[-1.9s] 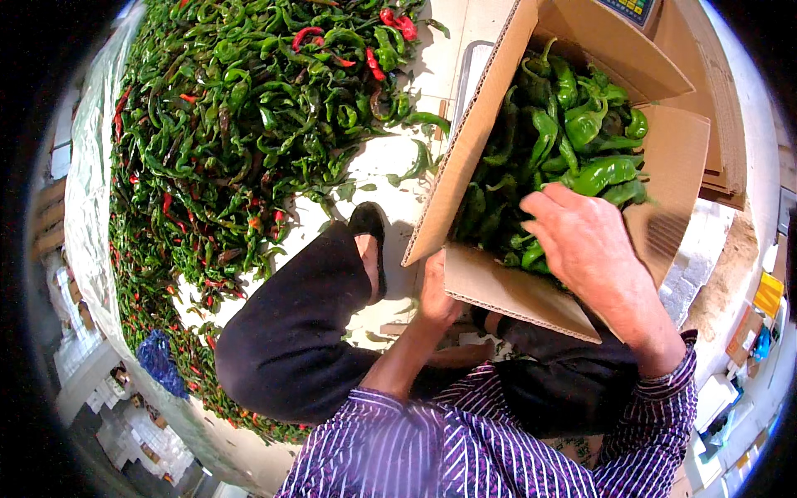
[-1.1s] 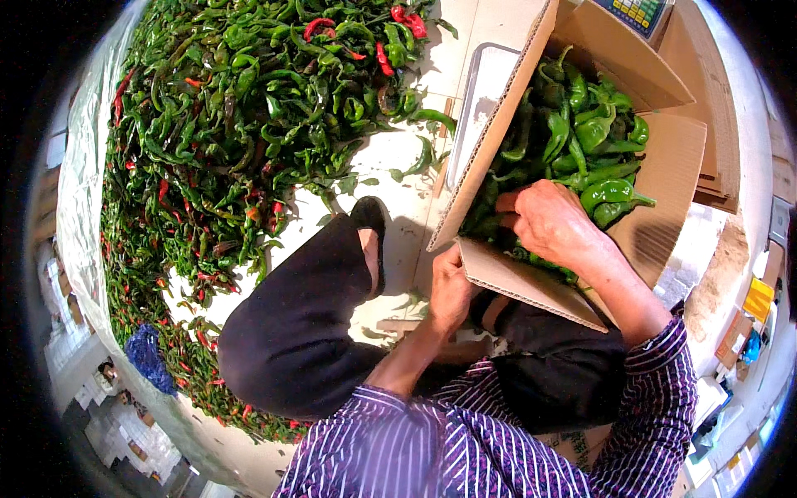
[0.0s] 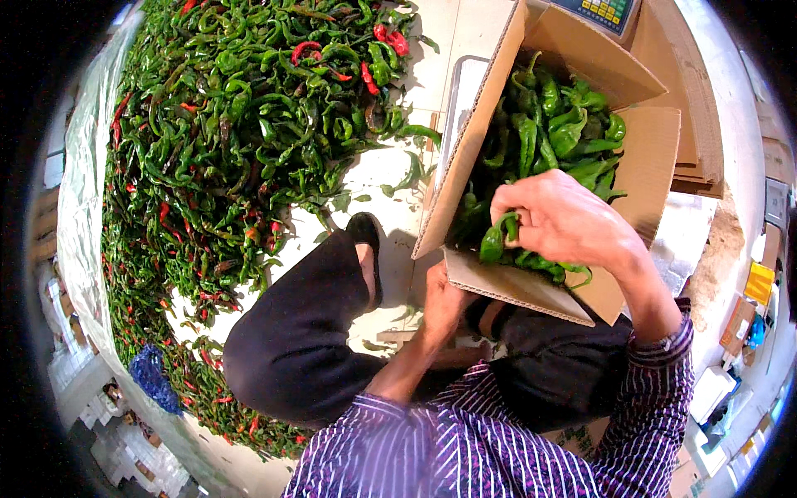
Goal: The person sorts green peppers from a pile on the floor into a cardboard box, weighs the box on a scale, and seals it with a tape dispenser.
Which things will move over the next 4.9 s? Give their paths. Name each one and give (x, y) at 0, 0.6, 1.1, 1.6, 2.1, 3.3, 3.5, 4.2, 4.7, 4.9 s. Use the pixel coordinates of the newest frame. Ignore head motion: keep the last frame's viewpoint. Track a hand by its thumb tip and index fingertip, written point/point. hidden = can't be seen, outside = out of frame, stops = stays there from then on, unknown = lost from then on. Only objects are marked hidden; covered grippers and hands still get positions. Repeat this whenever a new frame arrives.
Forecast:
open cardboard box of green peppers: (548, 168) (558, 169) (558, 169) (530, 164) (554, 195) (562, 186) stops
left hand: (472, 266)/(477, 266) (465, 363)/(465, 349) (505, 134)/(525, 94) (446, 143)/(422, 132) (458, 161)/(446, 151) (473, 136)/(470, 94) (556, 126)/(582, 87) (568, 103)/(575, 89) (493, 279)/(494, 267) (500, 271)/(499, 263)
right hand: (522, 230)/(507, 217) (561, 265)/(544, 252) (604, 244)/(609, 213) (601, 214)/(601, 211) (638, 237)/(630, 234) (617, 232)/(630, 222) (636, 236)/(667, 211) (626, 279)/(627, 272) (572, 302)/(571, 302) (572, 308)/(571, 304)

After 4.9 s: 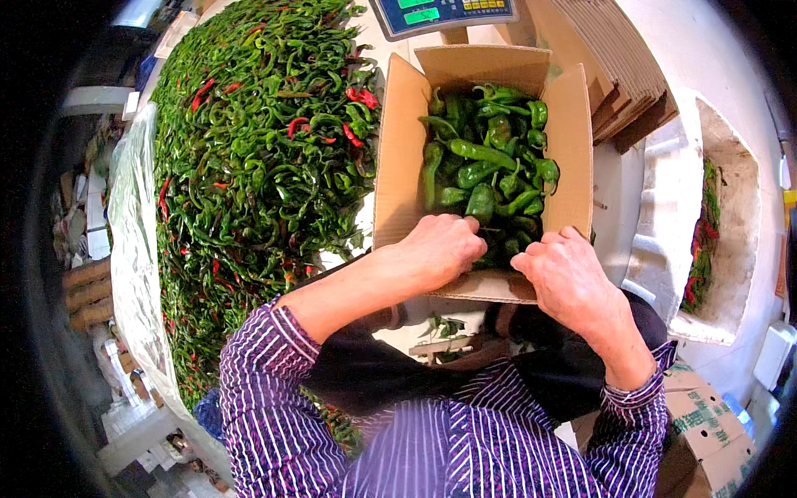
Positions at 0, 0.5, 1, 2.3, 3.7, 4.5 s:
curled green pepper: hidden hidden (504, 241) (494, 159) hidden hidden
left hand: (465, 263)/(464, 256) (539, 181)/(553, 161) (500, 235)/(482, 215) (524, 222)/(544, 210) (218, 278)/(222, 265) (478, 171)/(470, 171)
right hand: (534, 280)/(532, 277) (491, 372)/(482, 358) (481, 359)/(477, 346) (478, 348)/(477, 331) (478, 356)/(475, 341) (480, 349)/(475, 333)

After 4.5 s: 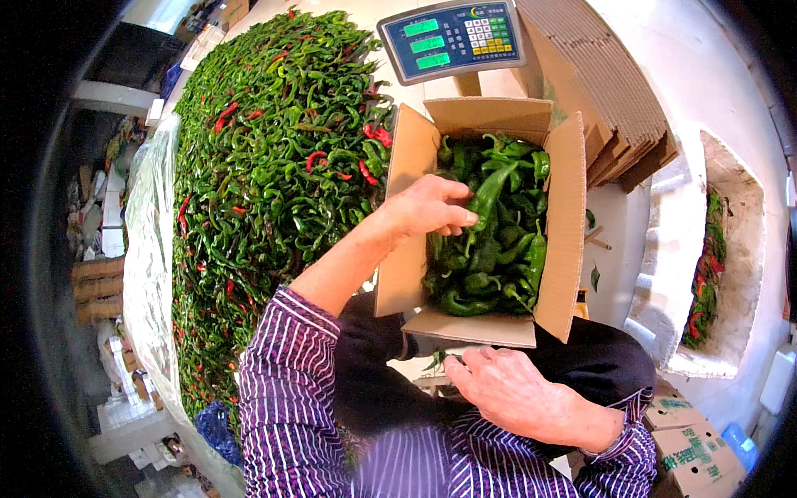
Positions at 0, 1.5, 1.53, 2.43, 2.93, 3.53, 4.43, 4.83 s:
slender bent green pepper: hidden (408, 208) (408, 208) (408, 208) (413, 231) (420, 260) (387, 267) (357, 274)
stubby light green pepper: hidden hidden hidden hidden hidden hidden (371, 268) (361, 285)
left hand: (478, 219)/(472, 217) (471, 324)/(497, 294) (469, 323)/(495, 293) (370, 346)/(373, 343) (417, 218)/(419, 203) (404, 239)/(405, 223) (374, 277)/(375, 265) (347, 281)/(352, 274)
right hand: (472, 386)/(468, 371) (465, 402)/(439, 373) (465, 402)/(439, 372) (455, 387)/(443, 372) (412, 331)/(405, 317) (424, 258)/(431, 261) (394, 262)/(391, 259) (354, 303)/(361, 296)

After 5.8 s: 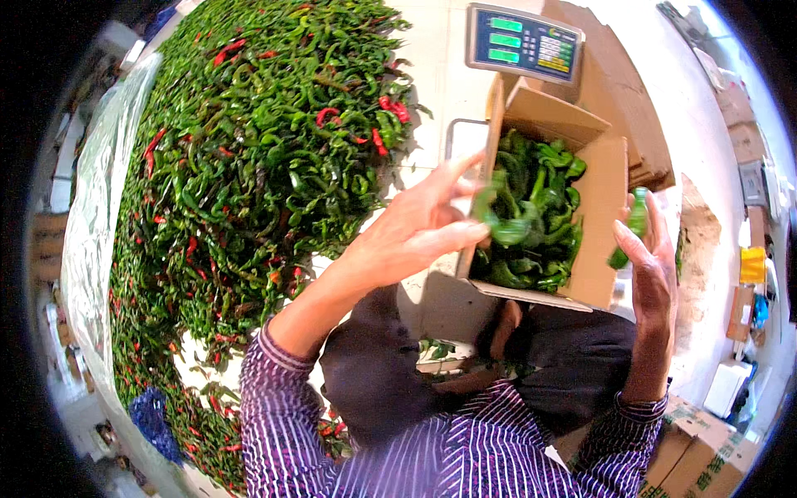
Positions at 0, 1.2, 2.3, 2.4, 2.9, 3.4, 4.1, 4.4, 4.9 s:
handful of long green peppers: hidden hidden (268, 115) (264, 124) (444, 121) (550, 128) (572, 161) (541, 177) (546, 187)
left hand: (468, 217)/(468, 163) (313, 173)/(319, 149) (271, 148)/(269, 137) (259, 144)/(250, 138) (417, 138)/(421, 130) (538, 139)/(531, 136) (539, 173)/(536, 161) (511, 194)/(507, 183) (510, 214)/(524, 173)
right hand: (632, 228)/(650, 198) (433, 325)/(433, 319) (437, 326)/(434, 320) (434, 325)/(431, 319) (437, 343)/(429, 324) (519, 352)/(510, 323) (533, 376)/(526, 364) (532, 371)/(527, 360) (524, 368)/(521, 355)

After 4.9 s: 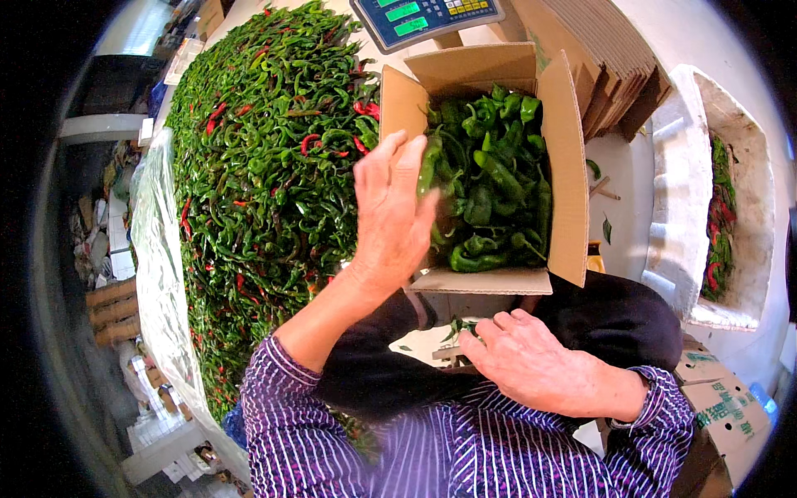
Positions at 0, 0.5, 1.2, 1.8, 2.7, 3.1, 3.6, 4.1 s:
thick green pepper: (499, 176) (499, 176) (499, 176) (511, 156) hidden hidden hidden hidden
left hand: (435, 197)/(427, 151) (465, 218)/(458, 207) (486, 249)/(477, 241) (488, 186)/(485, 160) (485, 249)/(487, 237) (500, 215)/(490, 199) (457, 114)/(456, 106) (484, 140)/(487, 120)

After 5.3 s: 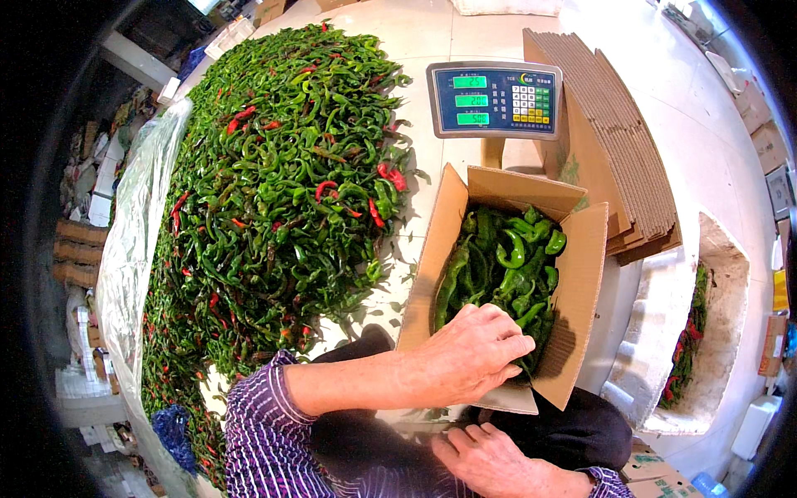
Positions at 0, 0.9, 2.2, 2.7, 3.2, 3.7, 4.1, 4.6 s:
open cardboard box of green peppers: (503, 284) (503, 284) (503, 284) (503, 284) (503, 284) (504, 291) (500, 289) (512, 303)
left hand: (509, 375)/(528, 346) (443, 275)/(450, 260) (474, 304)/(489, 272) (474, 297)/(485, 270) (494, 261)/(495, 226) (512, 268)/(510, 223) (464, 327)/(507, 244) (469, 345)/(477, 307)
right hand: (456, 461)/(444, 444) (456, 462)/(451, 445) (461, 457)/(458, 438) (463, 454)/(460, 434) (465, 445)/(464, 425) (488, 384)/(483, 363) (499, 358)/(489, 346) (596, 348)/(612, 328)

